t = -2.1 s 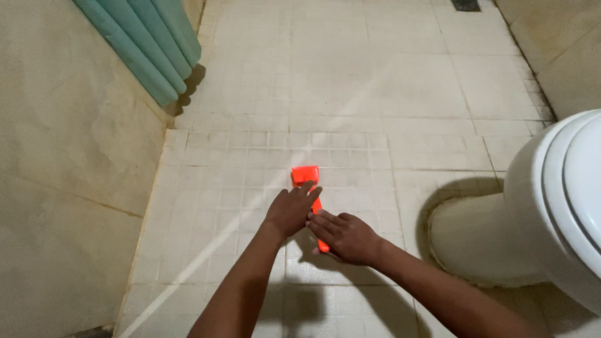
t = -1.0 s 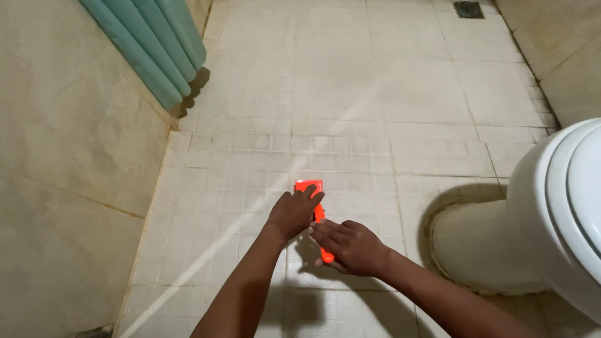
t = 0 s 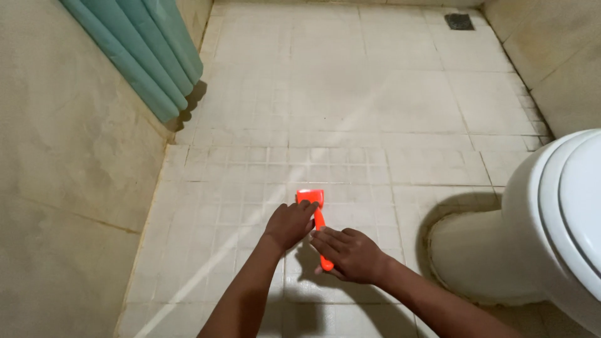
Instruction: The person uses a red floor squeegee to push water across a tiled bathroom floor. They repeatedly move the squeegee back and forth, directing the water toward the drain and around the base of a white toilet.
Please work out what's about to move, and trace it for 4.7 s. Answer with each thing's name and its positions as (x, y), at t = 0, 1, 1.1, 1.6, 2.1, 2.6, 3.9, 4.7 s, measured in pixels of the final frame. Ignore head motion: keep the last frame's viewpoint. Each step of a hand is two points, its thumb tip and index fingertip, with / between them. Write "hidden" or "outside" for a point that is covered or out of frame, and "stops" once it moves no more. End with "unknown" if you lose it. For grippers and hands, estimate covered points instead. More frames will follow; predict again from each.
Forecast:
red floor squeegee: (318, 219) (322, 215) (322, 222) (323, 211) (322, 212) (323, 212) (331, 205) (310, 202)
left hand: (310, 222)/(312, 205) (314, 220)/(315, 203) (311, 219)/(312, 208) (311, 214)/(313, 198) (314, 218)/(314, 200) (314, 222)/(321, 200) (322, 218)/(325, 195) (304, 220)/(311, 193)
right hand: (316, 268)/(313, 239) (323, 267)/(317, 238) (318, 272)/(316, 243) (321, 260)/(317, 231) (323, 261)/(316, 232) (323, 262)/(318, 234) (336, 251)/(324, 225) (316, 251)/(303, 226)

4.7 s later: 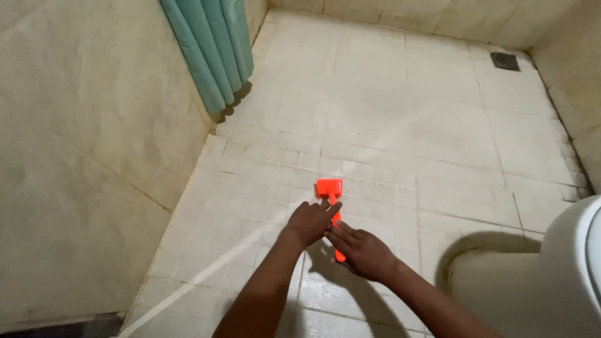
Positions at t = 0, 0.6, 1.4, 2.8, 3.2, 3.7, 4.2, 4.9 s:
red floor squeegee: (335, 211) (329, 210) (375, 230) (419, 246) (401, 263) (376, 249) (331, 231) (321, 207)
left hand: (325, 228)/(336, 203) (319, 220)/(328, 197) (362, 235)/(364, 217) (393, 260)/(406, 240) (387, 263)/(403, 244) (361, 257)/(374, 241) (321, 238)/(326, 225) (312, 232)/(320, 213)
right hand: (335, 259)/(327, 233) (328, 254)/(321, 227) (362, 278)/(361, 257) (401, 293)/(394, 274) (376, 317)/(374, 289) (367, 303)/(356, 271) (350, 256)/(335, 271) (334, 235)/(324, 245)

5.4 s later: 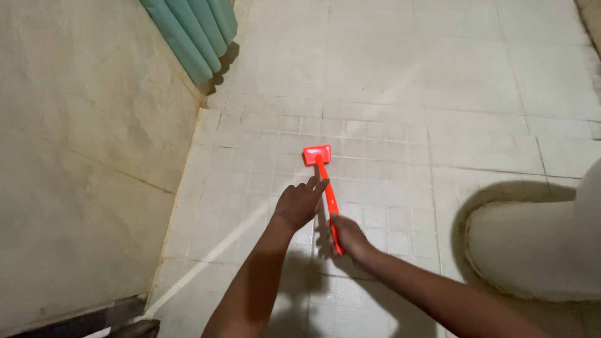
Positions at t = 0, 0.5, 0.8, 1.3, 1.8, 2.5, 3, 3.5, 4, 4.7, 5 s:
red floor squeegee: (327, 184) (319, 152) (313, 174) (346, 171) (418, 173) (410, 190) (398, 179) (397, 184) (400, 183) (381, 177) (411, 176)
left hand: (317, 204)/(323, 180) (312, 207)/(316, 177) (300, 207)/(307, 179) (323, 210)/(334, 182) (374, 227)/(402, 202) (377, 234)/(403, 207) (379, 222)/(402, 195) (376, 230)/(400, 203) (373, 228)/(398, 202) (362, 222)/(385, 194) (358, 220)/(382, 195)
right hand: (335, 214)/(328, 227) (329, 178)/(324, 194) (323, 208)/(314, 227) (354, 206)/(350, 221) (424, 200)/(412, 214) (412, 221)/(403, 235) (408, 213)/(403, 232) (408, 215)/(403, 232) (410, 213)/(404, 229) (392, 205)/(388, 222) (413, 203)/(404, 218)

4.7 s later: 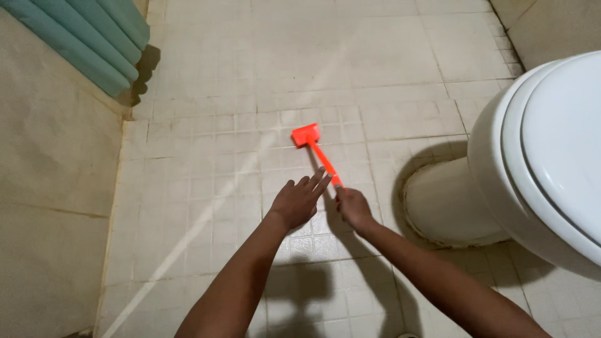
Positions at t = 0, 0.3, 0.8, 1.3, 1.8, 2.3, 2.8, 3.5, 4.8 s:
red floor squeegee: (323, 161) (350, 155) (357, 156) (359, 168) (325, 183) (292, 191) (270, 180) (260, 192) (344, 175)
left hand: (310, 207)/(326, 176) (306, 206)/(323, 178) (320, 205)/(338, 177) (327, 211)/(345, 181) (306, 213)/(324, 184) (276, 210)/(289, 175) (256, 213)/(265, 180) (241, 218)/(248, 184) (309, 216)/(328, 187)
right hand: (337, 185)/(337, 203) (357, 180)/(351, 196) (361, 185)/(354, 199) (359, 201)/(351, 210) (329, 216)/(324, 231) (308, 217)/(308, 234) (286, 201)/(291, 218) (281, 213)/(286, 235) (350, 206)/(343, 222)

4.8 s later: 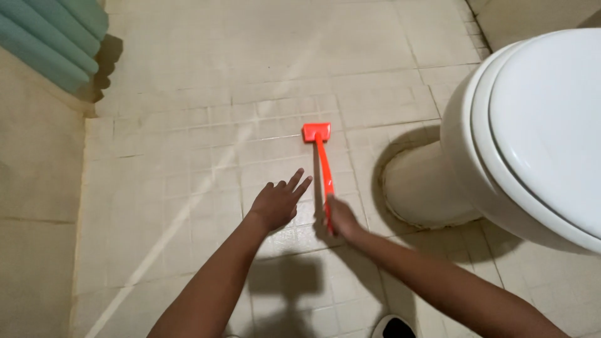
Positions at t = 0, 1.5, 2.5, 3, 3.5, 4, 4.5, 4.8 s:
red floor squeegee: (324, 164) (323, 139) (248, 149) (245, 158) (239, 168) (242, 153) (268, 154) (337, 138)
left hand: (290, 207)/(308, 177) (304, 192)/(319, 162) (265, 195)/(271, 160) (245, 204)/(251, 170) (234, 201)/(236, 167) (242, 200)/(244, 164) (264, 194)/(270, 159) (286, 195)/(299, 163)
right hand: (331, 195)/(325, 211) (331, 165)/(325, 182) (272, 175)/(274, 194) (269, 190)/(270, 206) (259, 202)/(259, 222) (263, 179)/(268, 197) (289, 188)/(291, 203) (337, 168)/(330, 182)

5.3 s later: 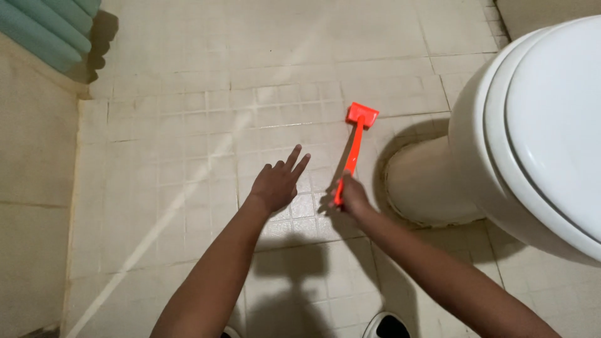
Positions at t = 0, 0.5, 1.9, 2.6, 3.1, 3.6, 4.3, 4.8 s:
red floor squeegee: (356, 146) (337, 153) (317, 159) (290, 150) (267, 159) (190, 150) (147, 178) (216, 156)
left hand: (289, 186)/(306, 154) (295, 196)/(314, 163) (306, 205)/(320, 170) (288, 198)/(301, 164) (262, 206)/(278, 171) (206, 206)/(201, 170) (160, 237)/(148, 204) (206, 213)/(206, 174)
right hand: (346, 174)/(336, 184) (332, 185)/(321, 200) (317, 198)/(308, 213) (305, 183)/(303, 202) (285, 196)/(285, 214) (216, 178)/(219, 196) (179, 203)/(189, 220) (240, 178)/(249, 194)

